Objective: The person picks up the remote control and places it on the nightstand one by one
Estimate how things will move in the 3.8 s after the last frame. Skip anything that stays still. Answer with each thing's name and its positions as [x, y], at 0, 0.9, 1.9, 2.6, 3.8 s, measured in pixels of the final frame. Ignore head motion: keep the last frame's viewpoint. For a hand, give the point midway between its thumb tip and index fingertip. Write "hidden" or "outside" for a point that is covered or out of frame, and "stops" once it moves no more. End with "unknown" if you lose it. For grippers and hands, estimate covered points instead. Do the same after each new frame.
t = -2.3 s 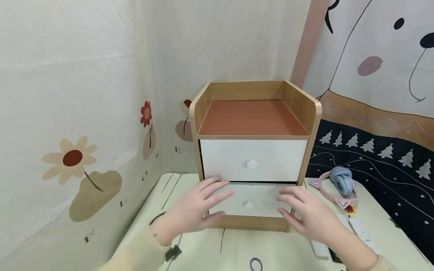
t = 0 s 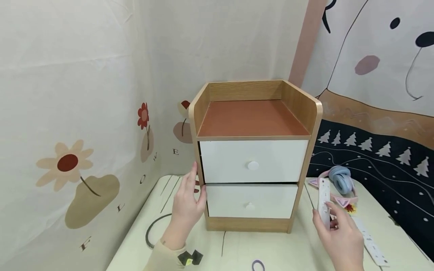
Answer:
small white remote with red button: [324, 202] [273, 145] [240, 126] [228, 117] [219, 114]
right hand: [317, 208] [269, 156] [236, 129] [224, 122] [214, 116]

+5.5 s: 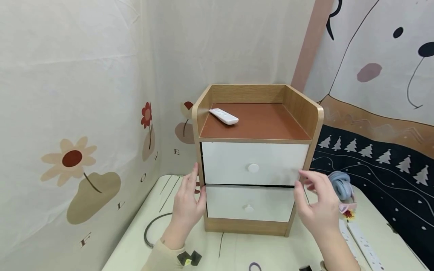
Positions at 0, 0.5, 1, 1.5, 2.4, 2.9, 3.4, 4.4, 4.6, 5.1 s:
black remote: hidden [325, 225] [327, 231] [326, 232] [324, 232] [319, 224] [317, 211] [287, 145] [278, 135] [263, 127]
right hand: [293, 178] [309, 207] [321, 228] [322, 238] [322, 239] [315, 228] [312, 209] [281, 149] [272, 139] [261, 131]

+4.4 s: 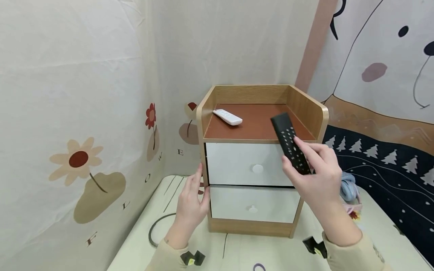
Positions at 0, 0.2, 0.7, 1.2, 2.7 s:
black remote: [292, 145] [282, 136] [268, 127] [259, 125] [246, 113]
right hand: [286, 150] [276, 140] [265, 132] [258, 127] [241, 115]

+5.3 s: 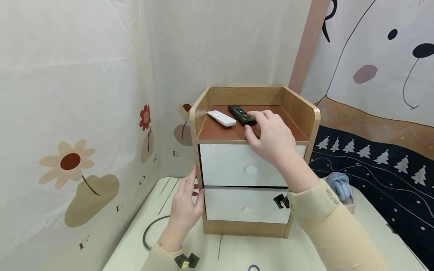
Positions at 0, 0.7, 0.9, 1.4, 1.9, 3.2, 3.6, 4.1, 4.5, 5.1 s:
long white remote: hidden hidden hidden hidden [341, 233] [341, 236] [334, 233] [326, 207] [339, 180] [298, 141]
right hand: [242, 121] [283, 169] [299, 186] [318, 214] [330, 240] [338, 246] [330, 240] [322, 211] [330, 188] [291, 149]

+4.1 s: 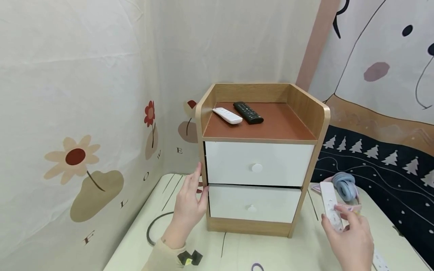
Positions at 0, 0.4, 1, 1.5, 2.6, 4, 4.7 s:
long white remote: [332, 208] [348, 181] [306, 141] [292, 132] [275, 123] [270, 114] [270, 113]
right hand: [327, 212] [338, 190] [299, 149] [286, 137] [268, 127] [261, 115] [261, 114]

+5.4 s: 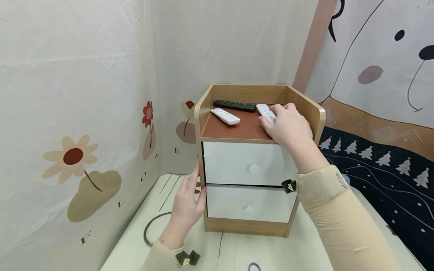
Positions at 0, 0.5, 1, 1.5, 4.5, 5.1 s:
long white remote: hidden hidden hidden hidden [355, 235] [338, 203]
right hand: [260, 113] [265, 118] [271, 132] [307, 164] [352, 243] [334, 209]

